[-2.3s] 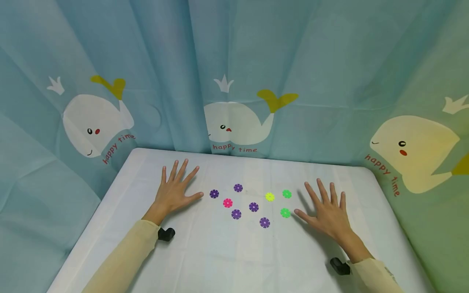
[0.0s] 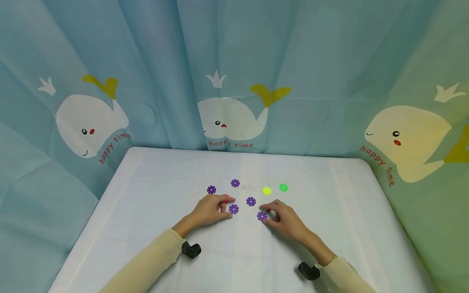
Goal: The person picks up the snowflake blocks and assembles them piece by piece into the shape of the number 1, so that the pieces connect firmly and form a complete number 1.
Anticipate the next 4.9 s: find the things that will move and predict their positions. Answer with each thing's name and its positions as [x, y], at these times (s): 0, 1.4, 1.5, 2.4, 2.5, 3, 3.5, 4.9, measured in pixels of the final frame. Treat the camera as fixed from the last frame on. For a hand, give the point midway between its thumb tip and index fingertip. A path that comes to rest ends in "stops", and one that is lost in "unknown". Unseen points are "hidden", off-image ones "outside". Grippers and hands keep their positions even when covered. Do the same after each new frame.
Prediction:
purple snowflake block: [234, 209] [234, 210] [234, 209] [231, 197] [232, 198] [236, 200] [236, 201] [236, 205]
purple snowflake block: [262, 216] [262, 215] [262, 214] [263, 200] [262, 200] [251, 200] [246, 202] [245, 205]
left hand: [243, 208] [244, 210] [244, 209] [240, 197] [240, 197] [244, 200] [244, 201] [244, 205]
right hand: [271, 216] [270, 217] [271, 216] [273, 201] [272, 201] [261, 200] [255, 202] [255, 205]

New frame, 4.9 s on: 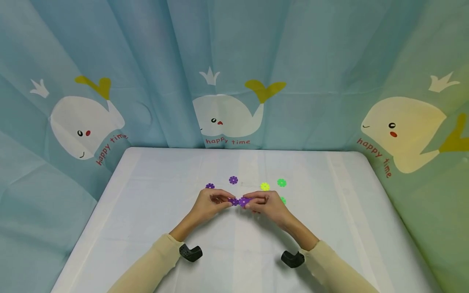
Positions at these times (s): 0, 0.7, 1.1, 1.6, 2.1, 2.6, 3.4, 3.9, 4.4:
purple snowflake block: [234, 202] [235, 203] [234, 204] [234, 206] [234, 208] [235, 203] [235, 200] [235, 199] [231, 193]
purple snowflake block: [243, 202] [243, 204] [242, 205] [240, 207] [239, 208] [240, 204] [241, 200] [241, 199] [238, 192]
right hand: [253, 202] [252, 203] [251, 205] [250, 207] [249, 208] [249, 204] [251, 200] [252, 199] [266, 196]

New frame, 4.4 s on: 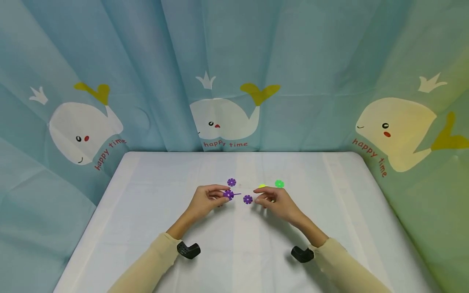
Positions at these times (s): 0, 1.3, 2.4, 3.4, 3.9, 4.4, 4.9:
green snowflake block: [279, 202] [279, 202] [279, 201] [269, 189] [254, 190] [248, 191] [247, 193]
right hand: [264, 197] [288, 203] [289, 202] [280, 190] [264, 190] [258, 192] [256, 194]

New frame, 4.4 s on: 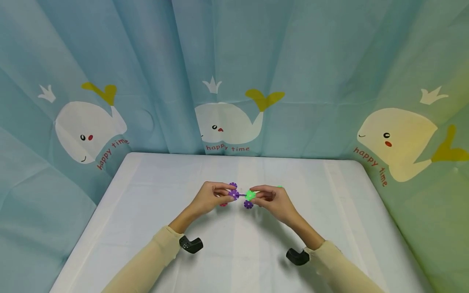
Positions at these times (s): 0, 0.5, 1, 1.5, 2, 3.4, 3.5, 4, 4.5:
purple snowflake block: [234, 195] [233, 196] [233, 197] [233, 197] [232, 199] [224, 200] stops
purple snowflake block: [241, 195] [241, 197] [240, 197] [240, 197] [239, 199] [231, 199] stops
green snowflake block: [250, 195] [249, 197] [248, 198] [248, 198] [247, 198] [239, 199] stops
right hand: [260, 197] [257, 198] [257, 199] [258, 198] [258, 198] [268, 199] [269, 199] [283, 193] [290, 189]

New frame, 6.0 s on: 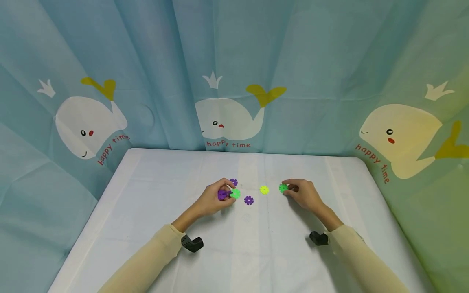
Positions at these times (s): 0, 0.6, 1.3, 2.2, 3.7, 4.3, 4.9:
green snowflake block: [283, 188] [280, 184] [266, 187] [250, 193] [248, 193] stops
right hand: [292, 188] [290, 185] [275, 187] [260, 193] stops

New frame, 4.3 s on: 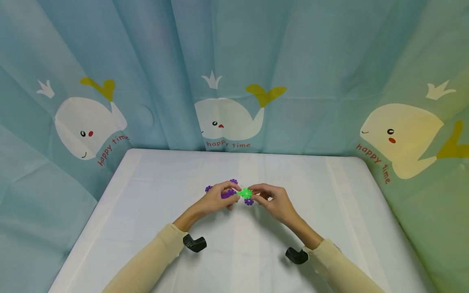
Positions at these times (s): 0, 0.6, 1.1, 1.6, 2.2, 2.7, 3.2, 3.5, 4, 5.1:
purple snowflake block: [226, 195] [226, 197] [229, 199] [229, 202] [216, 198] [211, 197] [210, 196] [211, 196] [212, 196] [216, 194]
purple snowflake block: [232, 192] [233, 195] [235, 199] [234, 202] [221, 197] [216, 195] [215, 195] [216, 194] [217, 195] [221, 193]
green snowflake block: [240, 193] [241, 195] [240, 199] [238, 201] [225, 197] [220, 195] [219, 195] [219, 194] [220, 195] [224, 193]
green snowflake block: [247, 193] [247, 196] [245, 199] [243, 201] [230, 197] [225, 194] [223, 194] [224, 194] [225, 195] [230, 193]
purple snowflake block: [249, 201] [249, 201] [249, 201] [249, 201] [249, 201] [249, 201] [249, 201] [249, 200] [250, 201] [254, 193]
left hand: [250, 194] [251, 195] [252, 201] [252, 203] [239, 198] [233, 197] [232, 197] [233, 196] [234, 197] [238, 195]

